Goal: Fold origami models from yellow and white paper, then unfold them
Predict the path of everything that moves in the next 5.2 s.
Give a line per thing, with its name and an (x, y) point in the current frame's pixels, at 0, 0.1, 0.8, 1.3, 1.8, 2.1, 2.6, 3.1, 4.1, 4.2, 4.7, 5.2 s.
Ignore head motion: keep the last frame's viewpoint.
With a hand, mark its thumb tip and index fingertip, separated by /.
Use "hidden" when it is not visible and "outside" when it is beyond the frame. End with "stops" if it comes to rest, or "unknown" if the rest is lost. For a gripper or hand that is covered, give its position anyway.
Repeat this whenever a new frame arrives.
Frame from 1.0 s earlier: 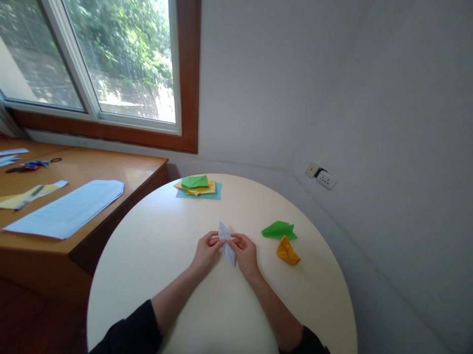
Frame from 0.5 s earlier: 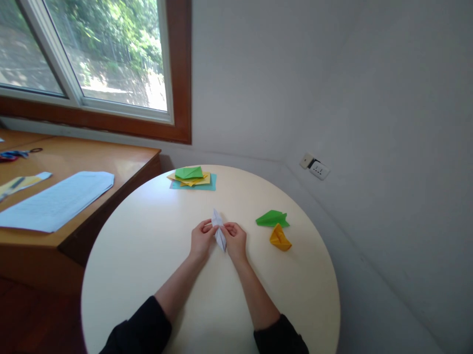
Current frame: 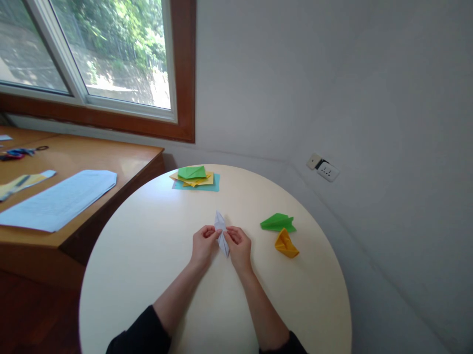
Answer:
white origami crane: (222, 233) (222, 233) (222, 226) (217, 226) (216, 225) (218, 228) (218, 227) (218, 227) (221, 230) (221, 230) (220, 230) (224, 235)

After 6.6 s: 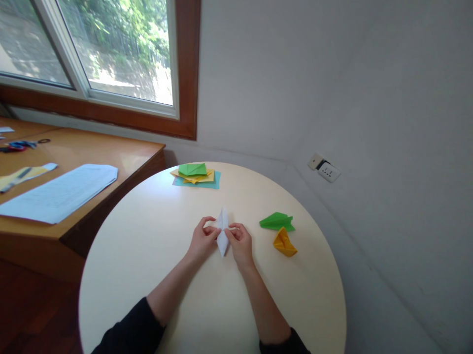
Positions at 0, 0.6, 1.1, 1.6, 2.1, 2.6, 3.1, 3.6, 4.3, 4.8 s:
left hand: (223, 229)/(217, 221) (220, 229)/(222, 226) (222, 230)/(223, 226) (223, 229)/(222, 233) (223, 228)/(218, 230) (221, 229)/(222, 228) (223, 228)/(223, 224) (222, 230)/(222, 229) (223, 230)/(225, 227) (221, 233)/(225, 232)

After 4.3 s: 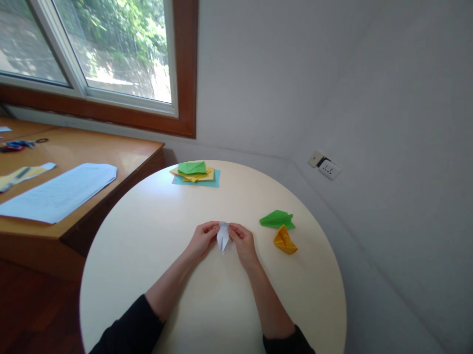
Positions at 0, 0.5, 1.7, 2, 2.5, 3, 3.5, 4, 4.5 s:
white origami crane: (223, 236) (224, 239) (225, 236) (225, 237) (225, 241) (219, 227) stops
left hand: (223, 228)/(225, 225) (221, 231)/(225, 230) (223, 228)/(222, 229) (223, 228)/(222, 230) (224, 229)/(224, 231) (215, 219)/(215, 221) (221, 225)/(222, 223) (224, 231)/(226, 225) (225, 233)/(223, 227)

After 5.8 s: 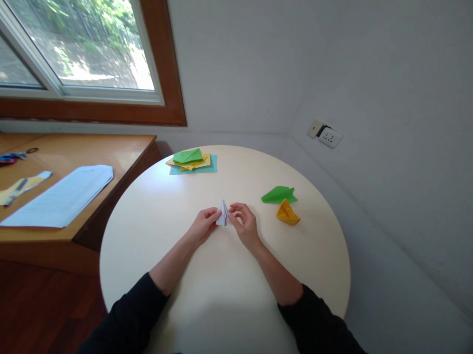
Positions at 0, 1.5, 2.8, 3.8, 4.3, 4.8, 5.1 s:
left hand: (223, 211)/(225, 216) (223, 213)/(222, 216) (223, 211)/(221, 214) (213, 203)/(211, 216) (222, 210)/(224, 219) (223, 213)/(222, 216) (224, 215)/(222, 221)
right hand: (229, 214)/(230, 207) (226, 218)/(224, 204) (228, 216)/(223, 214) (231, 212)/(227, 208) (230, 216)/(224, 210) (225, 217)/(224, 208) (228, 213)/(226, 215)

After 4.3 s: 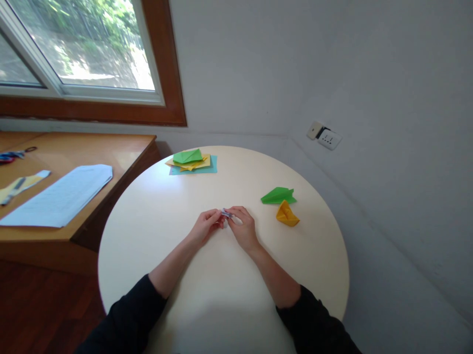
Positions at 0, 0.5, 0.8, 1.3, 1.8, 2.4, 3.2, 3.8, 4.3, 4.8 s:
white origami crane: (229, 214) (223, 212) (223, 215) (224, 213) (223, 213) (224, 212) (224, 210) (221, 214) (242, 204) (254, 184)
left hand: (222, 211)/(224, 220) (223, 214)/(222, 217) (224, 216)/(222, 222) (217, 216)/(218, 219) (215, 212)/(212, 217) (213, 211)/(209, 214) (210, 209)/(206, 209) (208, 203)/(206, 209) stops
right hand: (229, 217)/(224, 211) (225, 218)/(224, 209) (228, 214)/(226, 216) (235, 210)/(233, 214) (235, 209)/(235, 212) (238, 209)/(241, 213) (239, 209)/(241, 212) (236, 220)/(235, 228) (249, 196)/(247, 201) (258, 181)/(258, 182)

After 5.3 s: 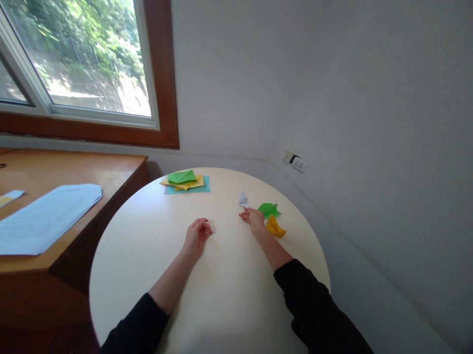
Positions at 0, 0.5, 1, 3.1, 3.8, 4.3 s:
white origami crane: (243, 200) (243, 200) (243, 200) (215, 214) (214, 219) (217, 219)
right hand: (245, 207)/(246, 209) (247, 206)/(245, 208) (249, 203)/(245, 206) (216, 223)/(218, 206) (219, 224)/(219, 209) (219, 224)/(222, 219)

